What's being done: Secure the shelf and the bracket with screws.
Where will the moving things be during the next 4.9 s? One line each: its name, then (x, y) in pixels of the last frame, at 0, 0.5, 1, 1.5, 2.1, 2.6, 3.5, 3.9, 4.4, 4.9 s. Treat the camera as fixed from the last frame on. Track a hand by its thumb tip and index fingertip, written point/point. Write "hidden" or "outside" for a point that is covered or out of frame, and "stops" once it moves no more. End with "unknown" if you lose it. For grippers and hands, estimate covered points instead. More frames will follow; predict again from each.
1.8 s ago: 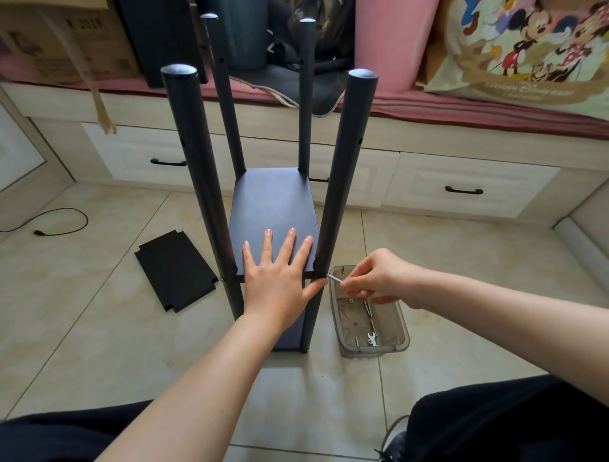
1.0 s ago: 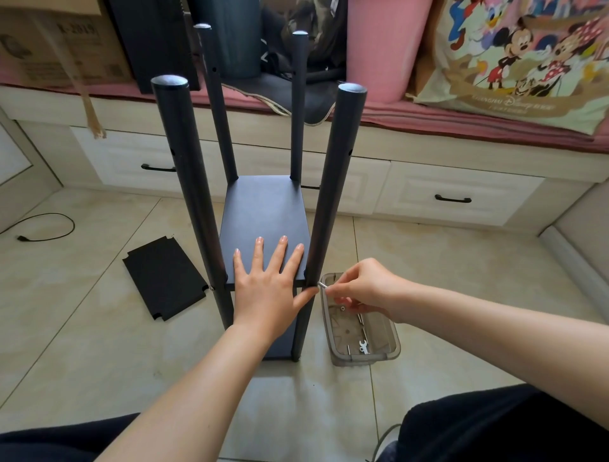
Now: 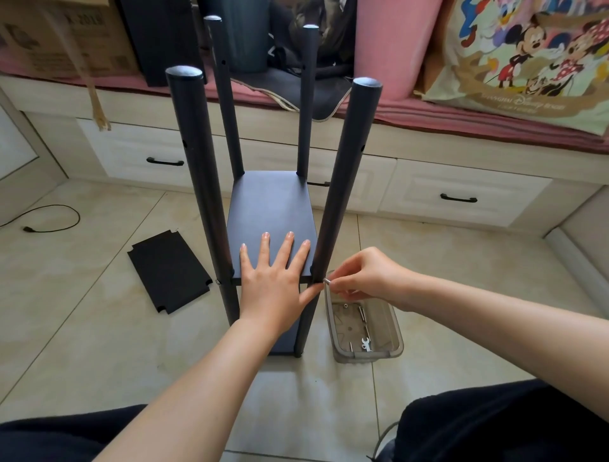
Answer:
left hand: (323, 281)/(304, 237) (323, 280)/(304, 237) (323, 280)/(304, 237) (319, 282)/(303, 237) (298, 271)/(295, 287) (308, 268)/(312, 272) stops

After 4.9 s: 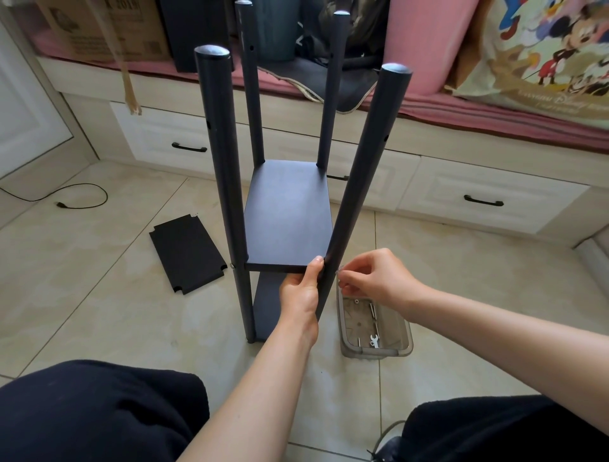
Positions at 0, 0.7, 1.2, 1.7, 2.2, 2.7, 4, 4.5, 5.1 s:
black four-post shelf rack: (288, 212) (289, 213) (289, 213) (288, 213) (288, 212) (283, 214) (259, 210) (265, 212) (278, 209)
left hand: (320, 256)/(324, 263) (320, 257)/(324, 264) (322, 258)/(328, 266) (322, 258)/(326, 266) (321, 257)/(324, 261) (311, 259)/(318, 262) (299, 276)/(281, 240) (295, 279)/(280, 256) (310, 277)/(292, 259)
right hand: (339, 273)/(340, 281) (339, 278)/(339, 279) (338, 279)/(339, 277) (341, 278)/(340, 278) (335, 277)/(328, 248) (324, 275)/(311, 248) (291, 246)/(290, 268) (337, 281)/(334, 295) (367, 314)/(368, 320)

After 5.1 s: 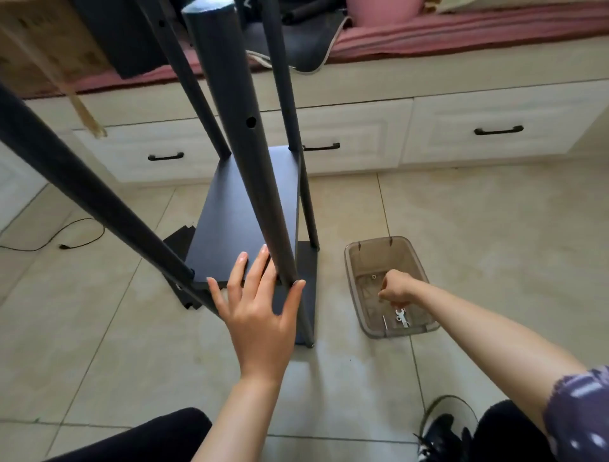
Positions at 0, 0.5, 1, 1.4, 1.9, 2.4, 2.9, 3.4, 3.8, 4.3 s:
black four-post shelf rack: (245, 211) (263, 203) (270, 203) (266, 203) (266, 204) (242, 202) (152, 212) (99, 274) (108, 307) (130, 325)
small silver nut: (374, 277) (374, 277) (362, 270) (351, 263) (332, 252) (278, 258) (218, 265) (177, 292) hidden hidden
left hand: (299, 280)/(278, 261) (311, 277)/(291, 265) (309, 279)/(294, 267) (312, 278)/(294, 264) (315, 273)/(293, 250) (295, 265)/(275, 226) (167, 259)/(153, 227) (114, 321)/(102, 294) (126, 357)/(118, 333) (155, 378)/(144, 354)
right hand: (384, 293)/(387, 298) (374, 277)/(381, 280) (379, 282)/(377, 284) (381, 284)/(383, 284) (334, 244)/(330, 256) (291, 257)/(285, 276) (219, 258)/(215, 278) (178, 284)/(185, 302) (184, 301)/(191, 314) (193, 319)/(204, 331)

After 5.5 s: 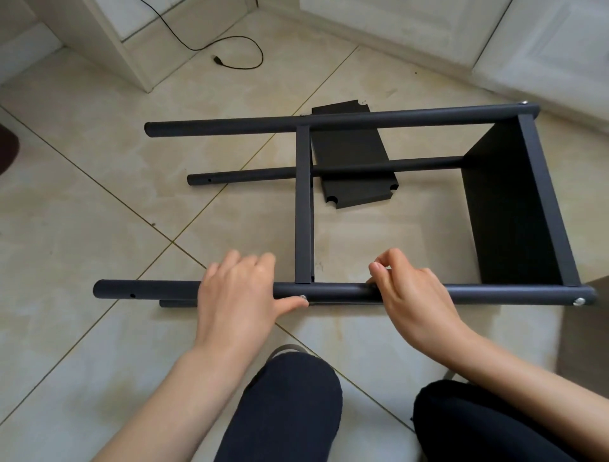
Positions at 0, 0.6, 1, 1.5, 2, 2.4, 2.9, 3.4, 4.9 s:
left hand: (312, 294)/(263, 284) (306, 296)/(312, 243) stops
right hand: (377, 261)/(379, 277) (342, 260)/(349, 270) (312, 275)/(311, 276) (307, 277)/(304, 286) (305, 278)/(307, 287) (308, 278)/(305, 285) (307, 279)/(308, 286) (303, 281)/(306, 287) (308, 280)/(309, 287)

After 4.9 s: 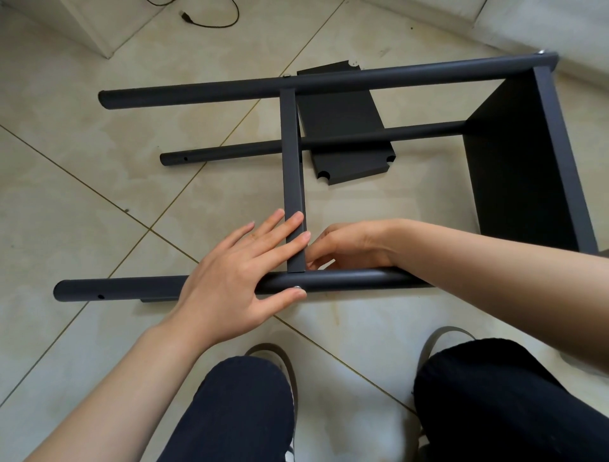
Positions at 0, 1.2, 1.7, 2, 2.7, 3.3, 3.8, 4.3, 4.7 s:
silver screw: (297, 287) (297, 287) (297, 288) (297, 288) (300, 299) stops
left hand: (303, 285)/(306, 228) (303, 287)/(306, 228) (303, 287)/(306, 228) (303, 286)/(304, 229) (306, 297)/(307, 239) stops

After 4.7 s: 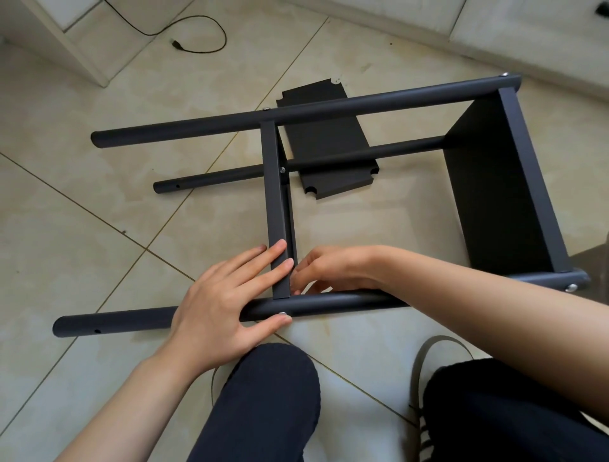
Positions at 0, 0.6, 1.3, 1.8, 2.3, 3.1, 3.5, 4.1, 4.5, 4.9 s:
black four-post shelf rack: (279, 210) (279, 215) (278, 216) (286, 204) (306, 180) outside hidden outside outside outside
silver screw: (283, 313) (282, 316) (284, 310) (297, 286) (336, 229) outside hidden outside outside (583, 282)
left hand: (288, 313)/(289, 257) (274, 317)/(278, 273) (203, 310)/(205, 302) (197, 292)/(192, 273) (170, 221)/(151, 186) unknown
right hand: (287, 289)/(292, 295) (317, 296)/(308, 290) (336, 300)/(313, 284) (353, 277)/(329, 264) (401, 231)/(370, 210) (583, 217)/(587, 183) outside/(591, 257) outside outside outside

